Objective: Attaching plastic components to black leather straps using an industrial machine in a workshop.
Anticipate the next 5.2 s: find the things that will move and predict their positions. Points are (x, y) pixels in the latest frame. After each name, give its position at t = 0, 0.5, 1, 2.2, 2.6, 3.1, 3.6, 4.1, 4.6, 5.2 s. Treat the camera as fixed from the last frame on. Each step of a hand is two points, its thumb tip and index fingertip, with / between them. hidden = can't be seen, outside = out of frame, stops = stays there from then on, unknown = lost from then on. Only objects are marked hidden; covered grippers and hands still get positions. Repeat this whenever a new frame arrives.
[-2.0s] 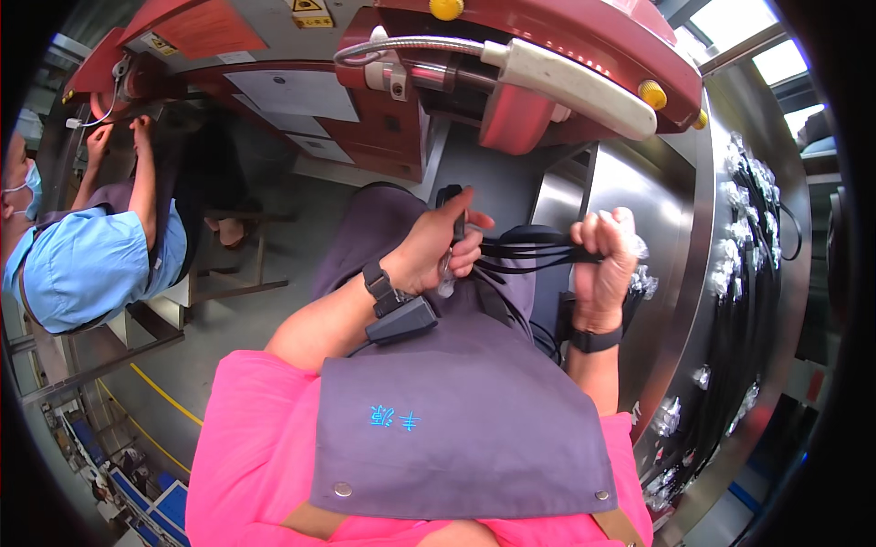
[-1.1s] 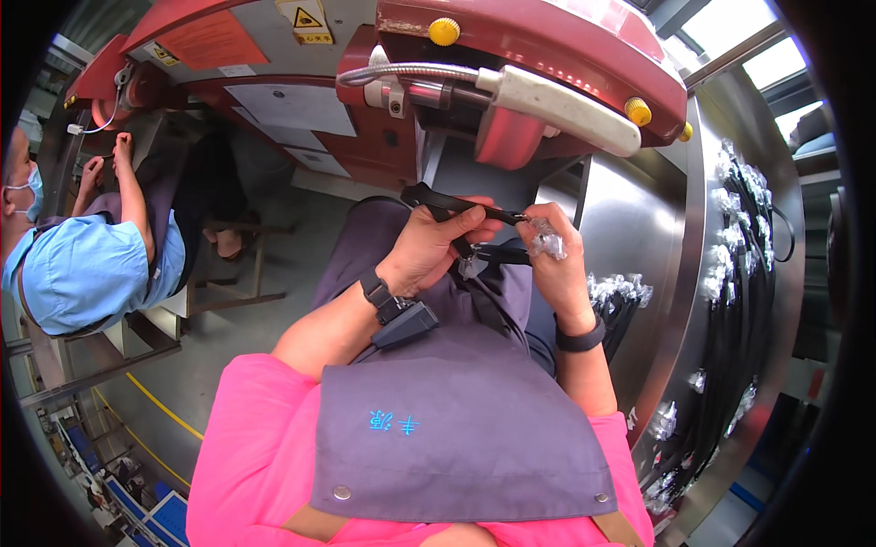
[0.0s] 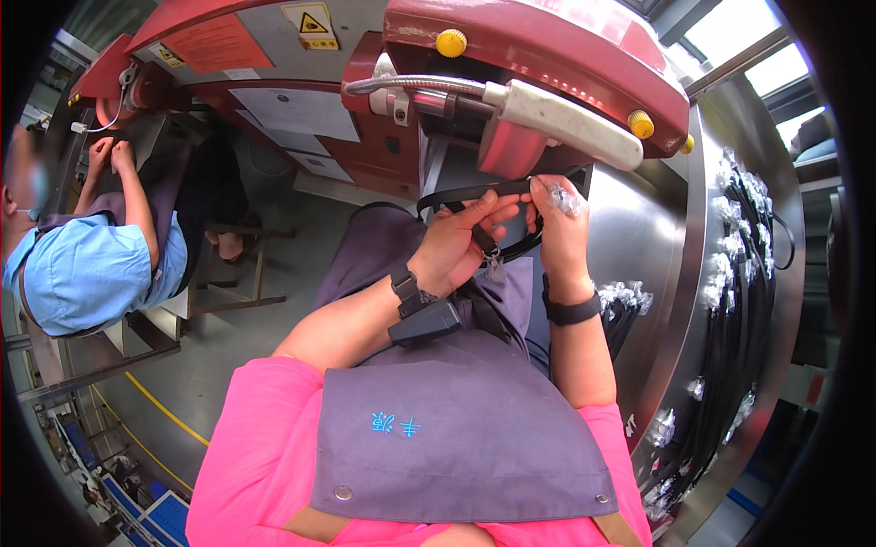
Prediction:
left hand: (489, 193)/(501, 191) (486, 192)/(495, 190) (497, 190)/(509, 192) (491, 190)/(501, 196) (498, 189)/(509, 192) (491, 204)/(507, 218) (486, 217)/(494, 211) (494, 195)/(514, 202) (492, 191)/(509, 197) (503, 191)/(519, 196)

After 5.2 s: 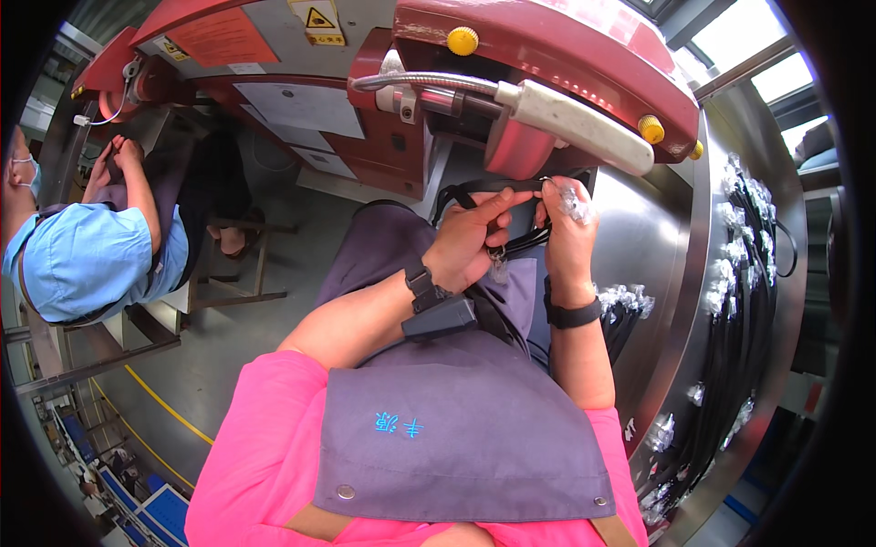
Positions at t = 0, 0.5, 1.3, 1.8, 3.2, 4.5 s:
bundle of black leather straps with plastic-wrapped clasps: (520, 241) (512, 259) (506, 265) (513, 252) (535, 242) (514, 251)
left hand: (508, 191)/(524, 196) (500, 241)/(508, 225) (487, 215)/(497, 224) (494, 194)/(509, 203) (493, 216)/(501, 237) (487, 198)/(502, 197)
right hand: (547, 184)/(547, 181) (538, 245)/(547, 237) (531, 230)/(537, 222) (539, 188)/(539, 192) (594, 203)/(601, 207) (536, 197)/(536, 198)

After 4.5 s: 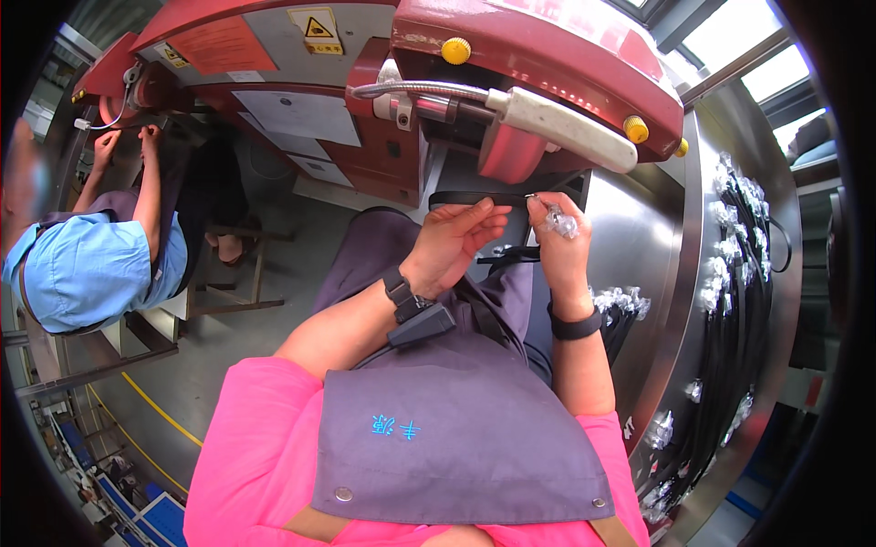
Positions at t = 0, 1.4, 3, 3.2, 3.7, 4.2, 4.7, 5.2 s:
bundle of black leather straps with plastic-wrapped clasps: (509, 254) (528, 251) (510, 257) (513, 253) (530, 249) (500, 234) (506, 250) (509, 255)
left hand: (482, 203)/(497, 202) (509, 221)/(522, 212) (491, 199)/(507, 200) (490, 197)/(505, 196) (496, 195)/(514, 206) (484, 219)/(496, 217) (484, 220)/(493, 209) (488, 203)/(502, 201)
right hand: (530, 201)/(530, 202) (557, 218)/(555, 210) (531, 188)/(530, 187) (528, 184)/(528, 183) (539, 204)/(542, 197) (516, 252)/(521, 228) (518, 238)/(531, 227) (532, 199)/(535, 200)

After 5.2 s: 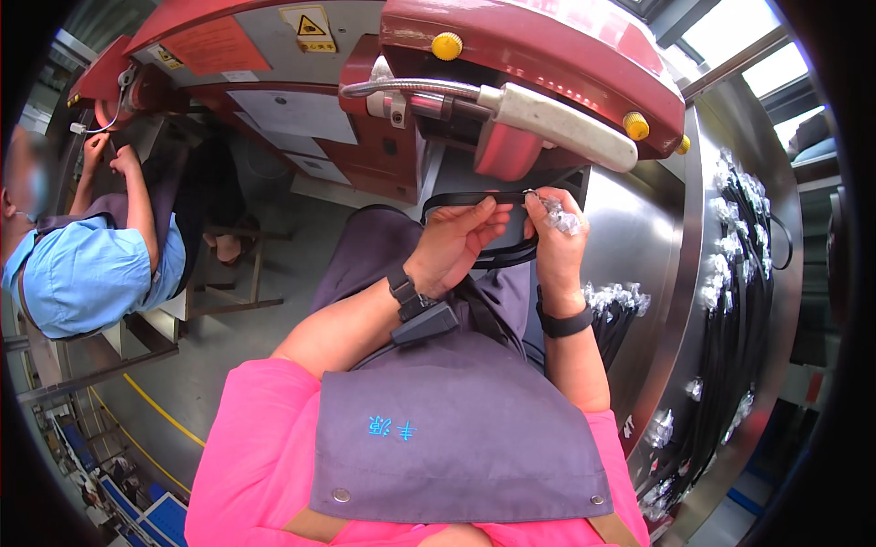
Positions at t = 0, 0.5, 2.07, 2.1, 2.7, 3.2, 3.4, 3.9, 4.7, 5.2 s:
bundle of black leather straps with plastic-wrapped clasps: (506, 253) (507, 253) (519, 265) (519, 265) (519, 260) (578, 291) (548, 291) (419, 275) (440, 216) (449, 213)
left hand: (485, 201)/(498, 198) (488, 195)/(502, 196) (493, 231)/(508, 230) (492, 231)/(508, 234) (509, 282)/(527, 209) (441, 256)/(432, 246) (383, 296)/(373, 288) (439, 293)/(429, 316) (473, 226)/(482, 215) (485, 212)/(493, 203)
right hand: (529, 197)/(532, 197) (528, 183)/(531, 183) (537, 238)/(548, 228) (538, 237)/(548, 228) (540, 245)/(549, 239) (798, 350)/(786, 343) (766, 298)/(752, 301) (556, 237)/(549, 235) (506, 243)/(507, 233) (524, 219)/(524, 213)

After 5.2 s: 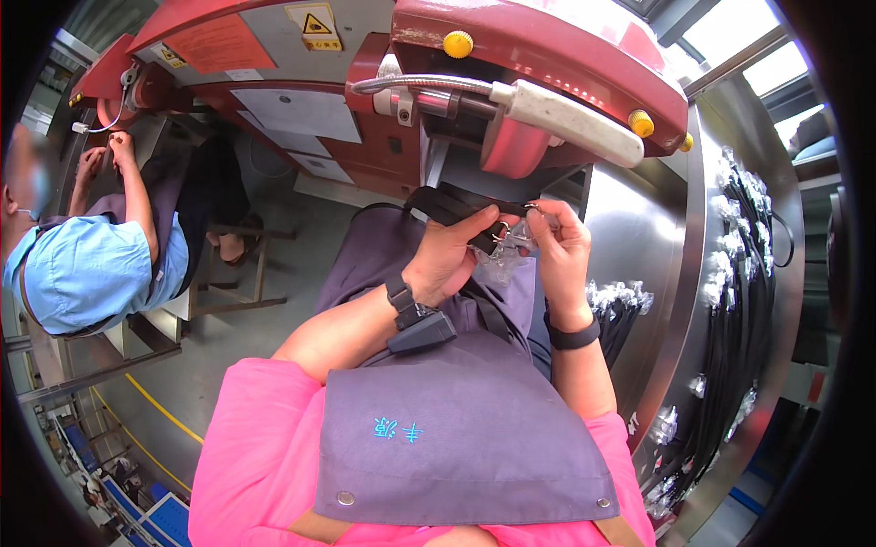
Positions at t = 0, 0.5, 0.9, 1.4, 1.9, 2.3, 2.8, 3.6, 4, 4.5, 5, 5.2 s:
bundle of black leather straps with plastic-wrapped clasps: (454, 209) (457, 201) (459, 198) (461, 195) (472, 215) (470, 221) (462, 217) (456, 201) (455, 200) (456, 197) (472, 203) (479, 216)
left hand: (490, 209)/(499, 199) (498, 192)/(514, 194) (495, 189)/(511, 190) (505, 190)/(518, 188) (508, 219)/(520, 214) (499, 225)/(513, 228) (499, 231)/(506, 220) (493, 196)/(510, 198) (492, 196)/(504, 194) (496, 190)/(517, 193) (516, 213)/(523, 203) (517, 229)/(526, 223)
right hand: (529, 215)/(529, 210) (535, 186)/(531, 182) (534, 179)/(529, 176) (542, 177)/(537, 171) (546, 233)/(551, 222) (544, 260)/(534, 243) (537, 252)/(540, 235) (536, 185)/(535, 182) (533, 180)/(531, 178) (536, 179)/(537, 176) (558, 214)/(567, 205) (567, 229)/(560, 222)

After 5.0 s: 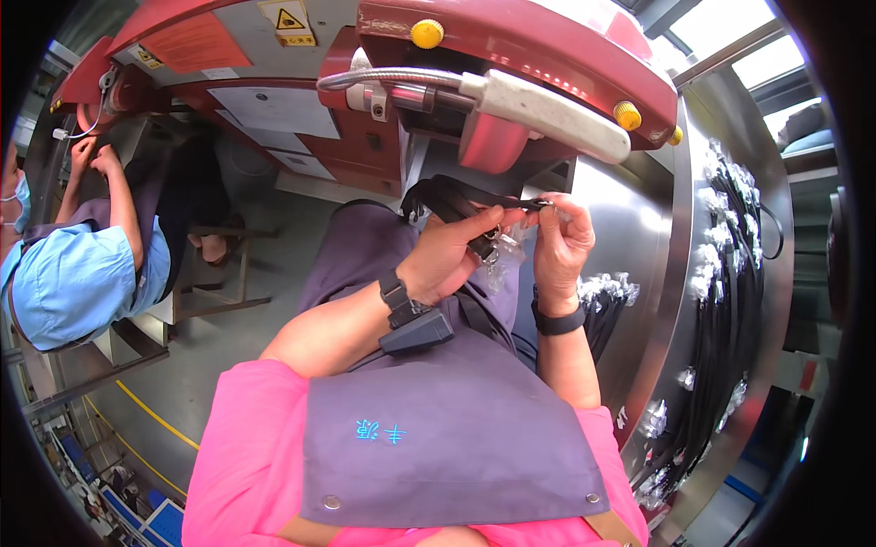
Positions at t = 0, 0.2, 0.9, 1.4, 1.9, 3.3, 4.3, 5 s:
bundle of black leather straps with plastic-wrapped clasps: (452, 200) (460, 213) (439, 216) (434, 204) (443, 195) (452, 207) (447, 214) (439, 197)
left hand: (497, 209)/(505, 199) (498, 225)/(509, 219) (468, 219)/(482, 221) (471, 207)/(478, 205) (476, 188)/(481, 192) (497, 222)/(507, 210) (474, 223)/(482, 217) (472, 195)/(487, 196)
right hand: (541, 209)/(550, 200) (550, 225)/(543, 218) (486, 249)/(499, 240) (513, 210)/(517, 204) (519, 178)/(517, 179) (541, 228)/(548, 223) (508, 257)/(516, 240) (518, 188)/(518, 188)

